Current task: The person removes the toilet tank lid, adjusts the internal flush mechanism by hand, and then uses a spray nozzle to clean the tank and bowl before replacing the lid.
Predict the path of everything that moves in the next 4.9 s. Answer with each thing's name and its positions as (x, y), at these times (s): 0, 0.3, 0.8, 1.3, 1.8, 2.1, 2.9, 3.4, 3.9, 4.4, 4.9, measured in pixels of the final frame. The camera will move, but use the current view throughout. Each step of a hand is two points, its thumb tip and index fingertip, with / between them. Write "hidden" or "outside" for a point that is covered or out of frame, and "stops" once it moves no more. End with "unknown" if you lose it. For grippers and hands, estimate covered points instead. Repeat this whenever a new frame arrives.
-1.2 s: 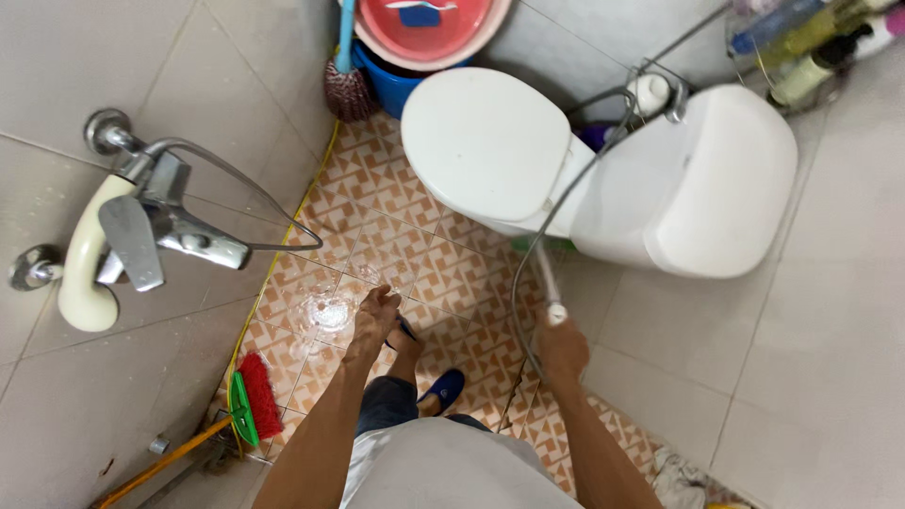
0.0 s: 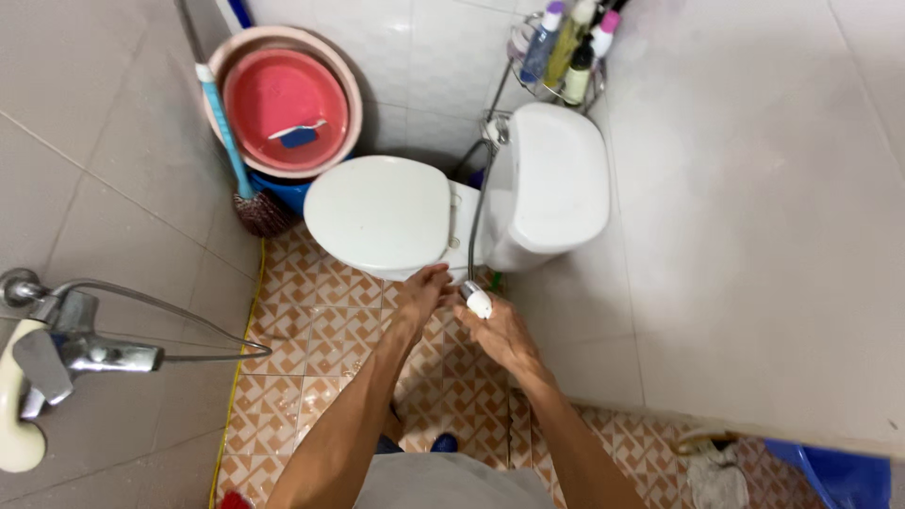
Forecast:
white and chrome spray nozzle with hose: (478, 303) (462, 254) (461, 229) (446, 156) (396, 97) (403, 97) (415, 86) (422, 126) (400, 102) (450, 44) outside
left hand: (443, 273)/(445, 266) (436, 192)/(451, 210) (459, 216)/(456, 211) (445, 189)/(444, 183) (419, 118)/(415, 121) (419, 129)/(415, 140) (431, 118)/(423, 143) (432, 165)/(428, 175) (411, 142)/(403, 155) (464, 74)/(456, 95) outside
right hand: (459, 309)/(466, 312) (449, 263)/(463, 276) (453, 243)/(467, 259) (429, 155)/(434, 179) (407, 84)/(395, 113) (414, 84)/(416, 99) (420, 118)/(419, 110) (423, 110)/(423, 120) (411, 115)/(410, 105) (482, 142)/(490, 141) (443, 29)/(445, 34)

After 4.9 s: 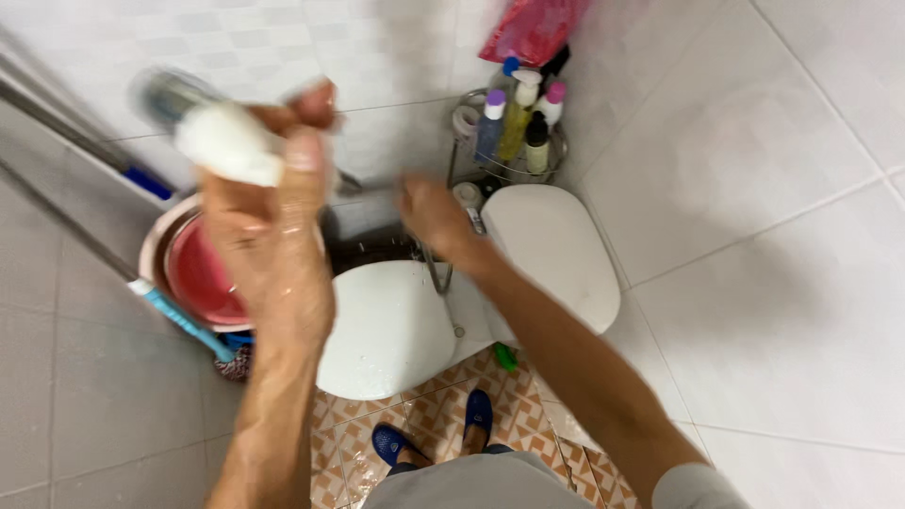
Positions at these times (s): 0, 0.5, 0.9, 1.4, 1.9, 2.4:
white and chrome spray nozzle with hose: (226, 141) (366, 124) (396, 149) (487, 128) (497, 145) (485, 150)
left hand: (304, 149)/(282, 125) (393, 142)/(370, 129) (416, 148)/(402, 160) (492, 132)/(484, 143) (504, 157)/(487, 165) (441, 211)/(440, 206)
right hand: (400, 195)/(403, 194) (472, 192)/(475, 175) (415, 177)/(421, 156) (501, 138)/(499, 128) (518, 169)/(518, 155) (464, 199)/(461, 190)

